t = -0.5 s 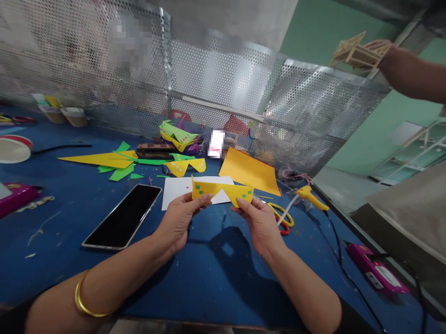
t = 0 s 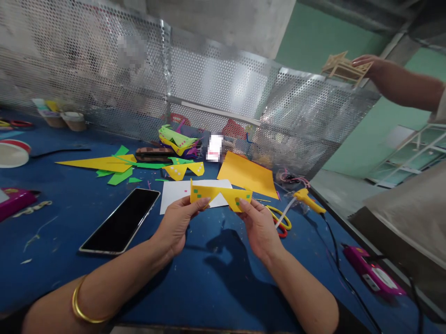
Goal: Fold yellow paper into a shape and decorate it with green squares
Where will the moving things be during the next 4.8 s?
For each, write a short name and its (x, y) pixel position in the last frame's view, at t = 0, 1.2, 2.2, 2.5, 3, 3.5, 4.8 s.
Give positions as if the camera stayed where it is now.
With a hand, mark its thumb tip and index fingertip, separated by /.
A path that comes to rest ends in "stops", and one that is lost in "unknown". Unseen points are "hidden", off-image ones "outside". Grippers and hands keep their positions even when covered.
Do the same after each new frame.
left hand: (213, 199)/(208, 198) (211, 197)/(206, 196) (211, 193)/(204, 196) (209, 192)/(203, 194) (204, 188)/(203, 192) (201, 185)/(201, 191) (215, 200)/(209, 197)
right hand: (238, 199)/(236, 194) (242, 196)/(237, 195) (239, 199)/(237, 195) (246, 195)/(244, 196) (246, 194)/(243, 192) (249, 193)/(245, 191) (237, 200)/(238, 197)

